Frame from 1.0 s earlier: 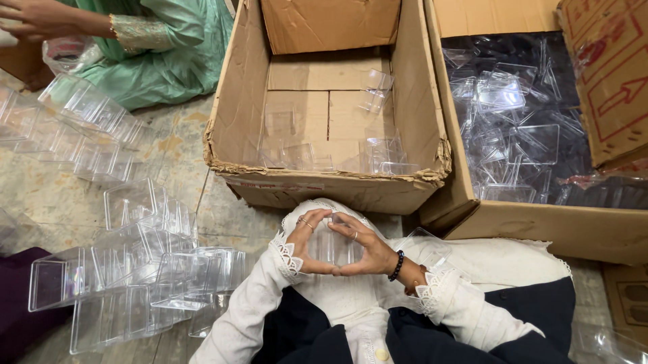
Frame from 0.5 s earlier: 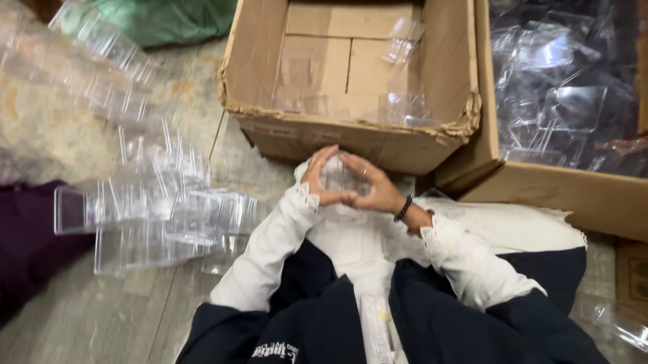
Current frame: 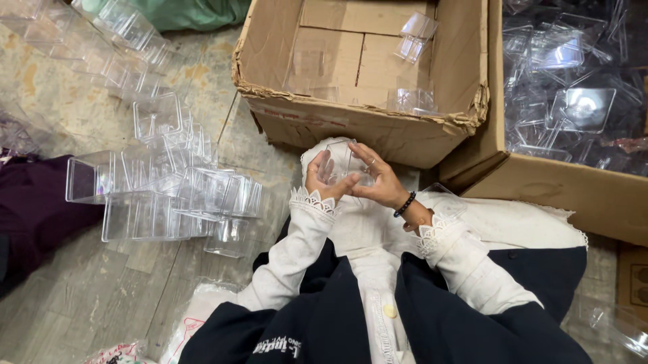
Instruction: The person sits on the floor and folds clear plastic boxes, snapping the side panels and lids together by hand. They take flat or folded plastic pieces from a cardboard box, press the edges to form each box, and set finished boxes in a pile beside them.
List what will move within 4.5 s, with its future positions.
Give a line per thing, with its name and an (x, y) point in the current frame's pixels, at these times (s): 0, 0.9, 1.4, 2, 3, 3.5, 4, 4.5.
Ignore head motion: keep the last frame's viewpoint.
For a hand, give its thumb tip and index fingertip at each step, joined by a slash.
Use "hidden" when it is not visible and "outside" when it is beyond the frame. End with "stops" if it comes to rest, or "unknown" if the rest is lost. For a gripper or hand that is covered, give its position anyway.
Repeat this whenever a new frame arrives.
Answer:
clear plastic box: (343, 166) (345, 167) (344, 163) (345, 187) (216, 251) (223, 238) stops
clear plastic box half: (437, 196) (437, 196) (437, 196) (437, 196) (437, 196) (437, 196) (441, 206) (493, 203)
clear plastic box half: hidden hidden hidden hidden hidden hidden (412, 222) (393, 206)
left hand: (352, 175)/(324, 151) (349, 201)/(344, 142) (353, 181)/(344, 136) (328, 174)/(318, 145) (221, 248)/(223, 252) (228, 262)/(217, 262) (399, 257)/(425, 226) (382, 203)/(385, 177)
right hand: (348, 192)/(351, 145) (353, 199)/(352, 155) (350, 189)/(356, 142) (353, 207)/(362, 161) (370, 225)/(366, 197) (450, 226)/(464, 205) (421, 211)/(423, 198) (492, 206)/(512, 191)

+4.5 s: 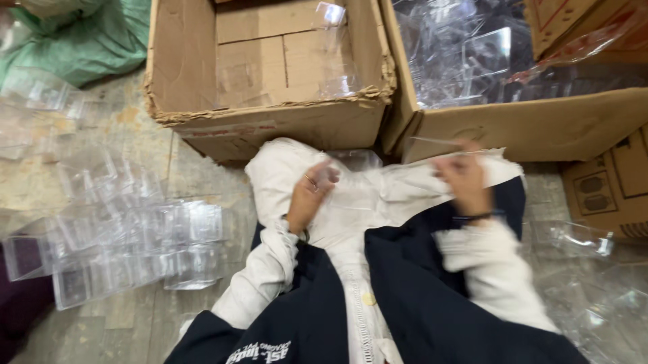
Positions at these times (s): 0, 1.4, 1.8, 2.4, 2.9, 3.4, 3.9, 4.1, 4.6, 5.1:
clear plastic box half: (437, 159) (362, 183) (348, 189) (358, 175) (341, 189) (351, 195) (356, 198) (355, 199) (344, 188) (325, 185)
clear plastic box half: (348, 189) (338, 189) (319, 188) (304, 179) (311, 179) (326, 188) (328, 187) (328, 191) (325, 189) (310, 185)
left hand: (336, 189)/(335, 164) (327, 186)/(331, 160) (295, 175)/(330, 157) (276, 188)/(303, 145) (296, 197)/(309, 144) (316, 206)/(327, 151) (322, 210)/(323, 149) (316, 215)/(321, 150) (315, 195)/(311, 153) (327, 214)/(292, 164)
right hand: (437, 162)/(451, 143) (362, 209)/(369, 157) (338, 224)/(345, 171) (341, 210)/(364, 143) (329, 217)/(344, 163) (341, 228)/(352, 175) (346, 231)/(356, 178) (347, 232)/(355, 178) (339, 212)/(346, 161) (322, 185)/(325, 160)

